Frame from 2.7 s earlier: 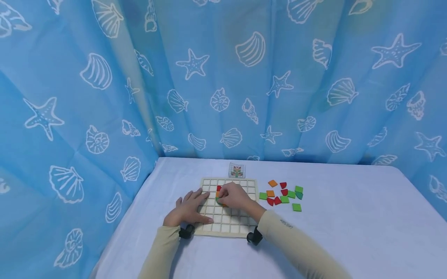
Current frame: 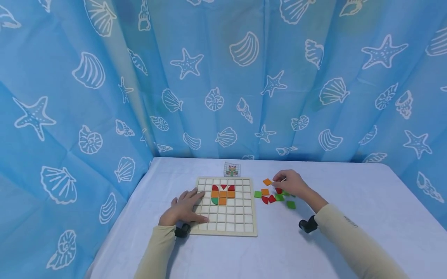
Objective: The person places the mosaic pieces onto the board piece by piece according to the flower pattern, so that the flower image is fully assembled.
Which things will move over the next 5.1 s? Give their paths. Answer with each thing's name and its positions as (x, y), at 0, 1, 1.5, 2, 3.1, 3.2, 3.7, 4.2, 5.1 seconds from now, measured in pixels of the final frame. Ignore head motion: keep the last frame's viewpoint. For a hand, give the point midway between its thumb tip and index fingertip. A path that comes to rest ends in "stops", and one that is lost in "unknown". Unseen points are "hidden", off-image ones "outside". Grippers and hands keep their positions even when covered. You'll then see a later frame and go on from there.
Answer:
dark green quarter-circle tile: (293, 193) (293, 193) (294, 193) (296, 191) (296, 189) (297, 187) (280, 182) (264, 184) (237, 197)
right hand: (274, 181) (291, 187) (292, 191) (295, 191) (295, 188) (294, 187) (277, 180) (263, 182) (239, 193)

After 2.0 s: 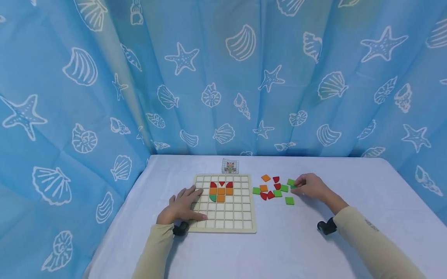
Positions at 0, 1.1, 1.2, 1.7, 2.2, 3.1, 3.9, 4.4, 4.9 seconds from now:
dark green quarter-circle tile: (294, 188) (295, 186) (295, 183) (278, 178) (262, 181) (235, 194) (229, 198) stops
right hand: (293, 187) (293, 185) (293, 183) (276, 177) (262, 179) (237, 190) (231, 193) stops

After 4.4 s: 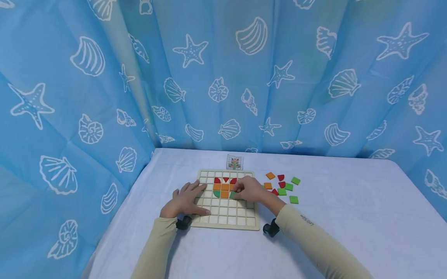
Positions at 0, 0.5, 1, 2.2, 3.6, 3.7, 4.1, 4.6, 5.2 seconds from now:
right hand: (235, 193) (233, 193) (234, 193) (241, 186) (285, 192) (286, 193) stops

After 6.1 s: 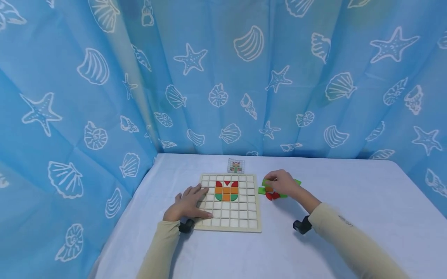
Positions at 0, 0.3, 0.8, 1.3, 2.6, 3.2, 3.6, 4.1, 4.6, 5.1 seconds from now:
light green square tile: (267, 183) (252, 184) (232, 194) (226, 202) stops
right hand: (265, 180) (253, 180) (234, 191) (229, 198) (227, 202) (248, 185) (265, 184) (269, 192) stops

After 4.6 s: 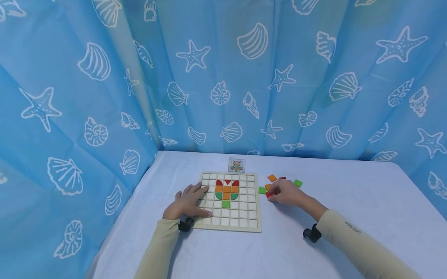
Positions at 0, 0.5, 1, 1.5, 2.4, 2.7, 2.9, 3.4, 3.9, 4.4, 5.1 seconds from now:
red quarter-circle tile: (270, 195) (270, 195) (270, 195) (265, 191) (245, 186) (240, 189) (236, 189) (226, 196) (218, 200) (217, 204) (217, 204)
right hand: (269, 194) (269, 195) (269, 194) (265, 192) (243, 186) (238, 185) (235, 187) (228, 192) (221, 196) (220, 201) (220, 197)

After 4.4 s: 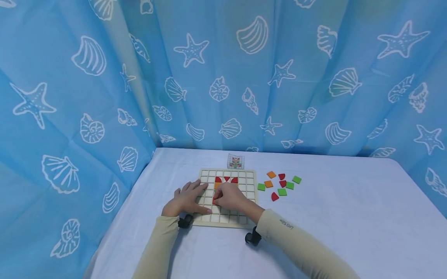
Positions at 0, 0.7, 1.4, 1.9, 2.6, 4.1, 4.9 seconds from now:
right hand: (219, 198) (219, 194) (242, 185) (250, 182) (268, 176) (259, 183) (260, 184)

